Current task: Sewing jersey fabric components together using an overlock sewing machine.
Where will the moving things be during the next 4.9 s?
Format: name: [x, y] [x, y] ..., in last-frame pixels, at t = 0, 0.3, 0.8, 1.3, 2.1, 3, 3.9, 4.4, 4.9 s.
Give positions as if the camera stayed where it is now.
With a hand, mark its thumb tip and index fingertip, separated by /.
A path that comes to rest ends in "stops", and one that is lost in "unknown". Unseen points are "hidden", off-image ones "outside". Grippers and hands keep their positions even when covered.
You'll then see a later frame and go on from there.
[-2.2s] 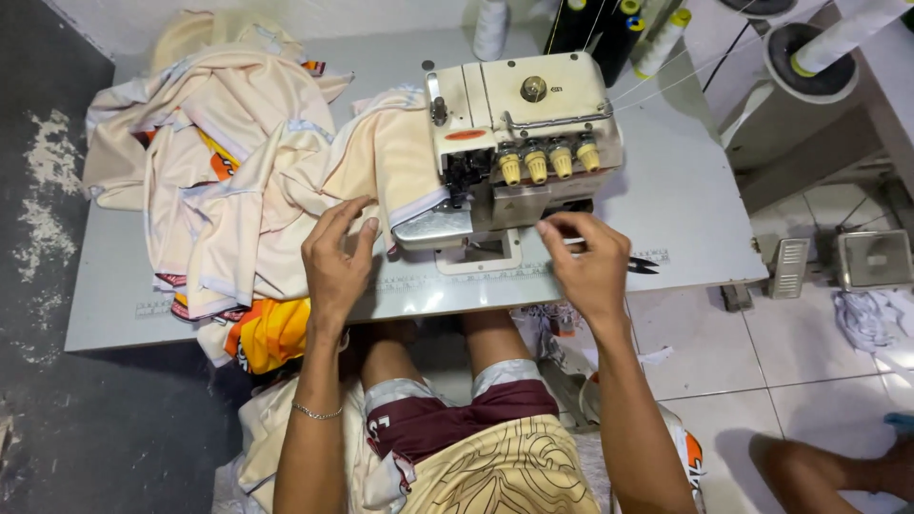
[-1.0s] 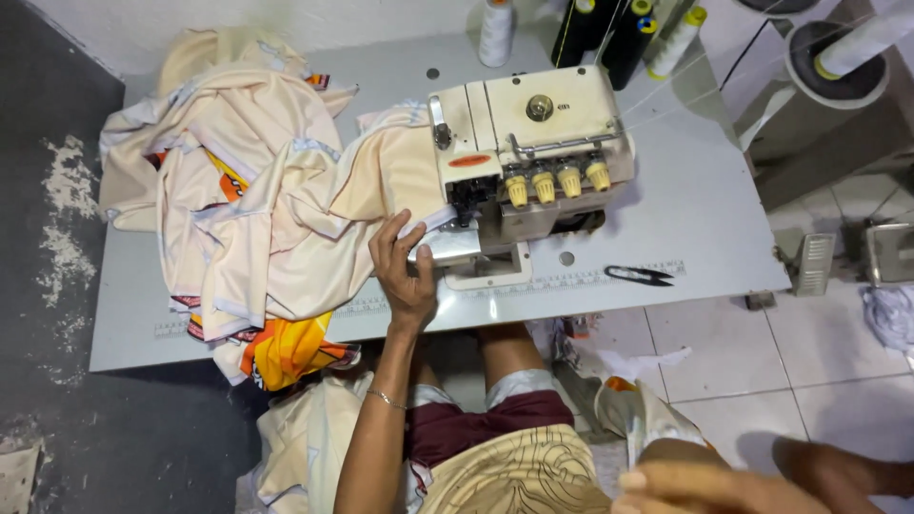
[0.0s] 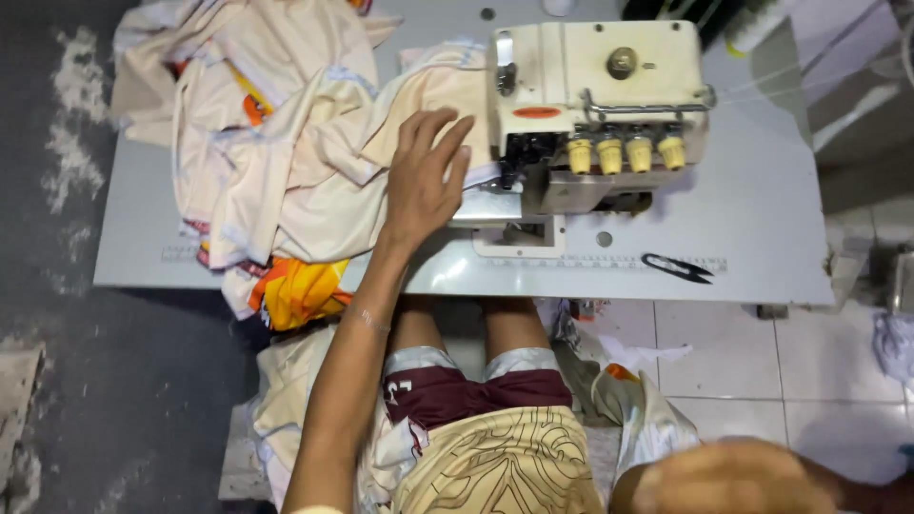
cream jersey with orange print: [357, 157] [347, 164] [375, 191] [406, 222] [296, 468] [349, 418] stops
cream jersey with orange print: [297, 288] [297, 288] [297, 288] [297, 288] [297, 288] [297, 154] [340, 213] [305, 302] [224, 204]
left hand: [461, 150]/[472, 122] [459, 148]/[470, 111] [514, 309]/[497, 262] [444, 312]/[434, 284] [303, 371]/[303, 363] [251, 128]/[257, 126] [240, 165]/[221, 128] [324, 205]/[322, 192] outside

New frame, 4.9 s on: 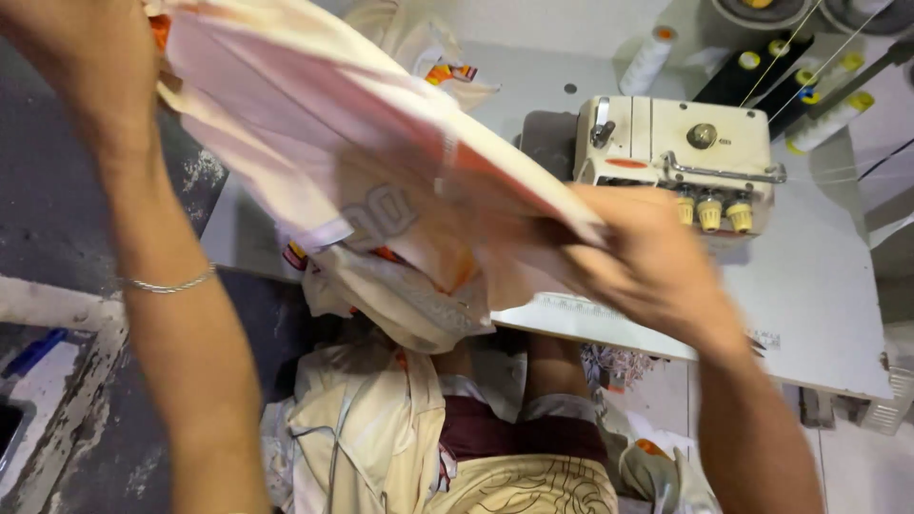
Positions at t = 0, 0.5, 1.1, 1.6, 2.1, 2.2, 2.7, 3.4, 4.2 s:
cream jersey with orange print: [386, 186] [517, 245] [484, 280] [472, 281] [508, 289] [505, 293] [493, 292] [490, 289] [498, 288]
left hand: [257, 19]/[245, 11] [383, 89]/[377, 86] [569, 223]/[576, 219] [483, 211]/[474, 185] [480, 205]/[462, 192] [477, 210]/[456, 193] [456, 219]/[439, 200] [450, 201]/[427, 180] [452, 200]/[426, 177]
right hand: [549, 230]/[550, 249] [807, 264]/[814, 251] [555, 279]/[571, 270] [567, 282]/[574, 254] [585, 266]/[600, 258] [579, 270]/[594, 258] [563, 274]/[588, 253] [565, 252]/[598, 247] [568, 252]/[602, 248]

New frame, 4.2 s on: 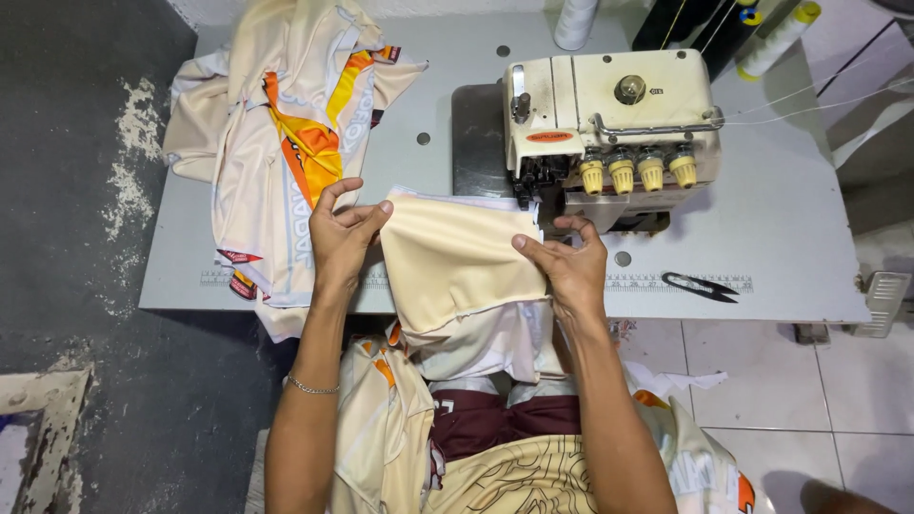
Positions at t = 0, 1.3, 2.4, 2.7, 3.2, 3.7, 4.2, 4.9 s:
cream jersey with orange print: [460, 283] [466, 269] [411, 273] [413, 252] [420, 278] [428, 266] [407, 263] [401, 261]
left hand: [389, 203]/[359, 182] [387, 152]/[352, 124] [341, 194]/[327, 158] [341, 124]/[330, 96] [279, 216]/[270, 219] [311, 168]/[304, 133] [487, 215]/[478, 214] [492, 233]/[497, 210]
right hand: [521, 237]/[558, 224] [523, 276]/[529, 277] [529, 273]/[536, 260] [520, 253]/[534, 251] [538, 272]/[523, 257] [518, 445]/[513, 416] [507, 279]/[517, 266] [523, 299]/[523, 288]

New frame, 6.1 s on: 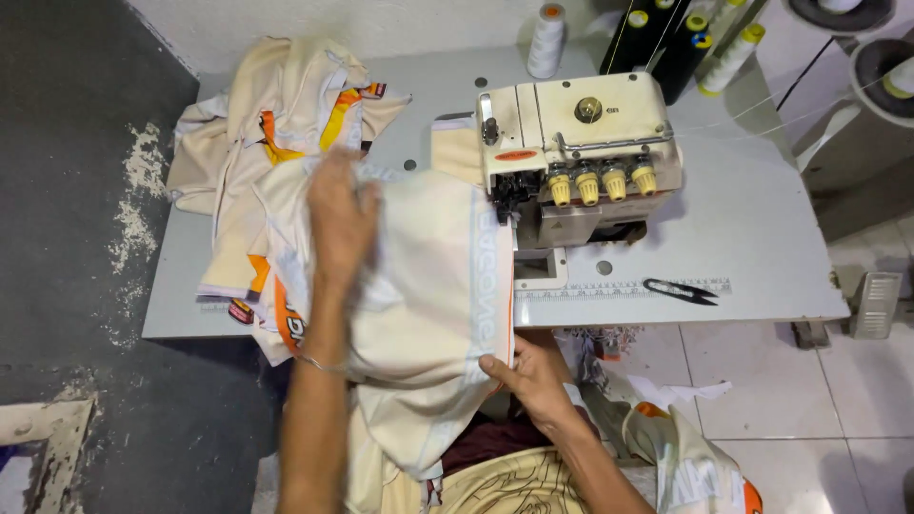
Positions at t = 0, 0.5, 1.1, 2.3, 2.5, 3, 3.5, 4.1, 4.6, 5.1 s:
cream jersey with orange print: [407, 293] [386, 279] [385, 266] [322, 290] [385, 266] [383, 267] [376, 250] [372, 251] [370, 245] [375, 243]
left hand: [369, 183]/[361, 156] [493, 250]/[486, 216] [523, 262]/[477, 158] [120, 134]/[108, 108] [399, 206]/[409, 188] [485, 210]/[483, 183] [477, 154]/[475, 129] [449, 162]/[449, 143] [480, 224]/[486, 209] [478, 188]/[479, 168]
right hand: [479, 362]/[475, 344] [499, 361]/[498, 354] [503, 294]/[501, 287] [480, 374]/[485, 351] [485, 377]/[489, 348] [497, 369]/[496, 340] [484, 304]/[495, 287] [495, 359]/[503, 345] [499, 380]/[511, 363] [497, 333]/[514, 312]

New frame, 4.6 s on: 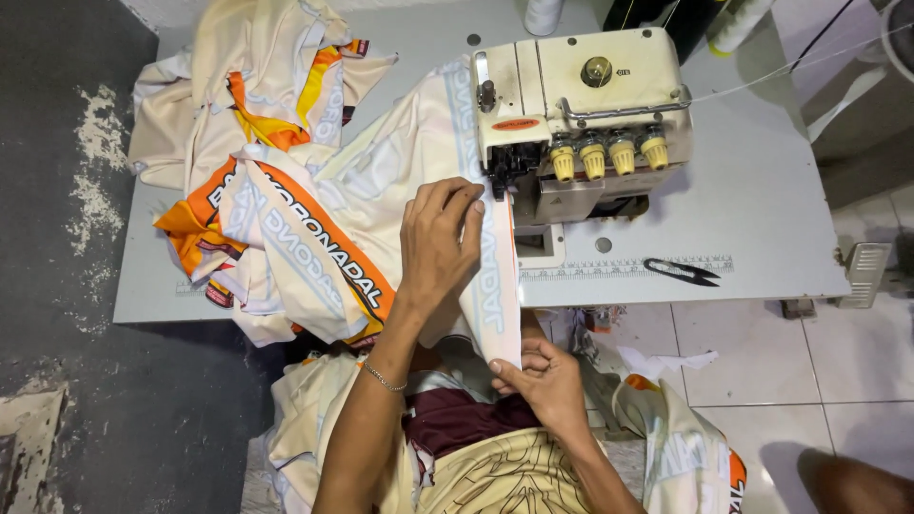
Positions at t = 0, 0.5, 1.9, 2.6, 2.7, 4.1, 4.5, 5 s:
cream jersey with orange print: [357, 228] [362, 226] [343, 223] [321, 230] [324, 240] [587, 401] [493, 452] [404, 315]
left hand: [476, 206]/[482, 190] [473, 166]/[474, 144] [487, 206]/[475, 174] [458, 180]/[402, 133] [481, 248]/[422, 179] [481, 507]/[425, 458] [476, 403]/[470, 418] [113, 146]/[120, 197]
right hand: [495, 368]/[507, 351] [493, 321]/[511, 298] [489, 234]/[516, 225] [489, 216]/[511, 217] [492, 216]/[514, 215] [876, 281]/[853, 268] [506, 445]/[489, 376] [622, 294]/[608, 265]

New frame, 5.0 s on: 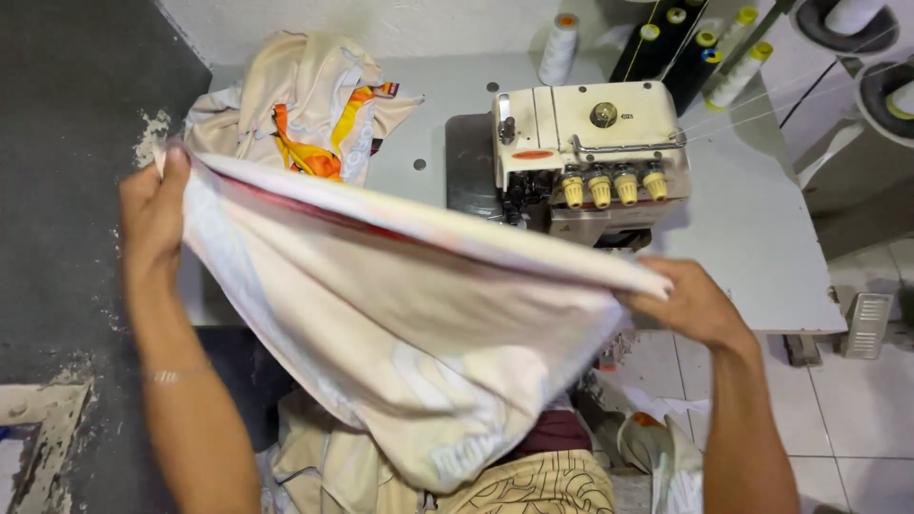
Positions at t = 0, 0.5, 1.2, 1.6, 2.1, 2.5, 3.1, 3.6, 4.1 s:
cream jersey with orange print: [421, 314] [412, 294] [406, 297] [406, 298] [404, 301] [406, 298] [401, 292] [413, 290] [417, 287]
left hand: [179, 149]/[177, 194] [495, 249]/[485, 201] [455, 222]/[446, 223] [452, 229]/[441, 211] [450, 234]/[436, 213] [456, 220]/[441, 199] [453, 198]/[441, 175] [372, 227]/[356, 207] [316, 196]/[313, 175]
right hand: [624, 304]/[611, 279] [510, 272]/[519, 257] [497, 291]/[494, 284] [491, 302]/[525, 250] [497, 300]/[530, 258] [502, 288]/[535, 249] [512, 296]/[541, 264] [499, 339]/[507, 321] [490, 365]/[490, 352]

